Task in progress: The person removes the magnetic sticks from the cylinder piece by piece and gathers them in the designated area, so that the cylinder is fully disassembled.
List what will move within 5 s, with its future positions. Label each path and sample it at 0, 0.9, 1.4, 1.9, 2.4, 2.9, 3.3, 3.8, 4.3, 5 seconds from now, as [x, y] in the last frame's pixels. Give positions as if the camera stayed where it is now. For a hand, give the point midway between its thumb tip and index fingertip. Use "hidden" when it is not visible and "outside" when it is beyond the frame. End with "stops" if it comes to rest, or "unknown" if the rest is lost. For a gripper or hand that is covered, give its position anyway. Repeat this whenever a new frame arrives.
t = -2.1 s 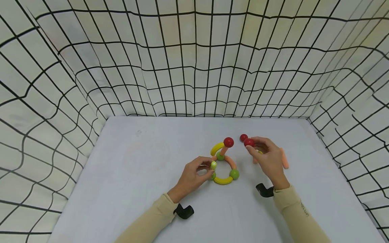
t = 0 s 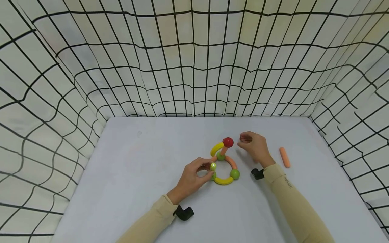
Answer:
red ball: [228, 142] [228, 142] [228, 142] [228, 142] [231, 157] [231, 152] [228, 146] [223, 134] stops
yellow curved stick: [216, 148] [216, 148] [216, 148] [216, 148] [219, 158] [223, 160] [223, 157] [216, 145] stops
right hand: [231, 140] [228, 158] [215, 170] [207, 175] [209, 171] [217, 163] [218, 153] [214, 144] [215, 148] [207, 176]

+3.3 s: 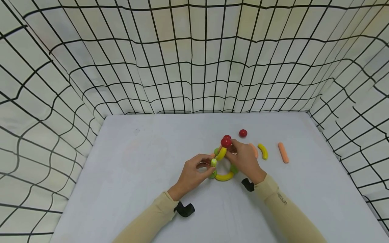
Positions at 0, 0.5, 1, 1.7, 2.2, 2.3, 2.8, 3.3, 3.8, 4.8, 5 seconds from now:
red ball: [226, 142] [221, 131] stops
lime green straight stick: [214, 163] [213, 163] [214, 163] [214, 164] [215, 165] [215, 165] [218, 166] [217, 166] [217, 166] [216, 164] [213, 155]
yellow curved stick: [221, 154] [215, 142] stops
left hand: [207, 165] [207, 165] [207, 165] [207, 164] [207, 164] [208, 164] [210, 167] [209, 167] [209, 167] [208, 162] [203, 154]
right hand: [217, 149] [212, 141] [213, 145] [206, 173] stops

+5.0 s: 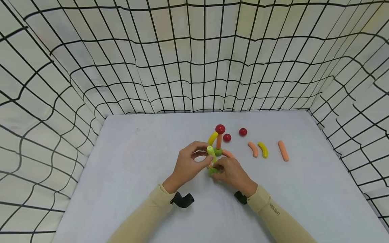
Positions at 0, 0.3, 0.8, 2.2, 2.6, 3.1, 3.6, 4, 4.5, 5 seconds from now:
lime green straight stick: [211, 153] [193, 153] [169, 160] hidden [165, 159] stops
yellow curved stick: [212, 138] [212, 138] [212, 138] [212, 138] [212, 138] [214, 137] [214, 139] [206, 144] [187, 157] [179, 162]
left hand: [203, 153] [185, 148] [162, 153] [182, 141] [196, 140] [207, 138] [207, 140] [199, 143] [180, 154] [171, 158]
right hand: [204, 171] [205, 172] [205, 172] [216, 149] [218, 132] [212, 131] stops

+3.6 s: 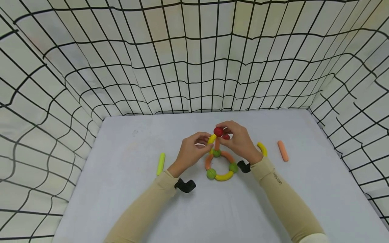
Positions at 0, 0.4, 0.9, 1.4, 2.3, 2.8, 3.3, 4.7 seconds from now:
red ball: [218, 132] [218, 132] [218, 132] [218, 132] [219, 132] [219, 134] [218, 137] [232, 127]
yellow curved stick: [211, 140] [203, 146] [184, 159] [176, 164] [171, 167] stops
left hand: [205, 142] [196, 144] [177, 155] [169, 160] [163, 159] [184, 146] [209, 142] [211, 143]
right hand: [210, 133] [210, 135] [211, 135] [210, 134] [210, 134] [210, 136] [209, 139] [223, 128]

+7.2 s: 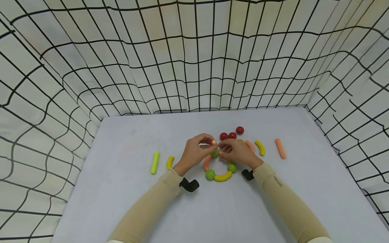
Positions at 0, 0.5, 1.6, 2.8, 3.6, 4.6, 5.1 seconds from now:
orange straight stick: [214, 144] [214, 143] [212, 135] [143, 155] [143, 164] stops
left hand: [208, 145] [209, 145] [203, 134] [138, 146] [139, 154] [150, 151] [172, 160]
right hand: [211, 151] [208, 154] [207, 155] [207, 155] [207, 155] [210, 152] [212, 163]

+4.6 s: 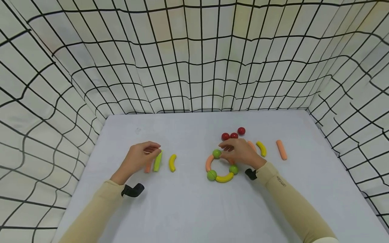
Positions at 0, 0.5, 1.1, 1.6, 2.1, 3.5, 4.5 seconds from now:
green ball: [211, 175] [211, 175] [212, 175] [214, 178] [214, 179] [217, 182] [221, 178]
green ball: [217, 154] [217, 154] [217, 154] [216, 155] [214, 155] [213, 159] [206, 160]
green ball: [233, 169] [233, 169] hidden hidden [234, 164] [235, 164] [228, 161]
orange curved stick: [230, 161] [230, 161] [230, 161] [227, 156] [226, 156] [225, 157] [216, 155]
orange curved stick: [208, 162] [208, 162] [208, 162] [210, 160] [210, 161] [211, 176] hidden
left hand: [153, 149] [175, 157] [202, 173] [209, 177] [211, 178] [204, 178] [207, 177]
right hand: [212, 151] [213, 162] [210, 178] [214, 179] [217, 180] [210, 183] [215, 177]

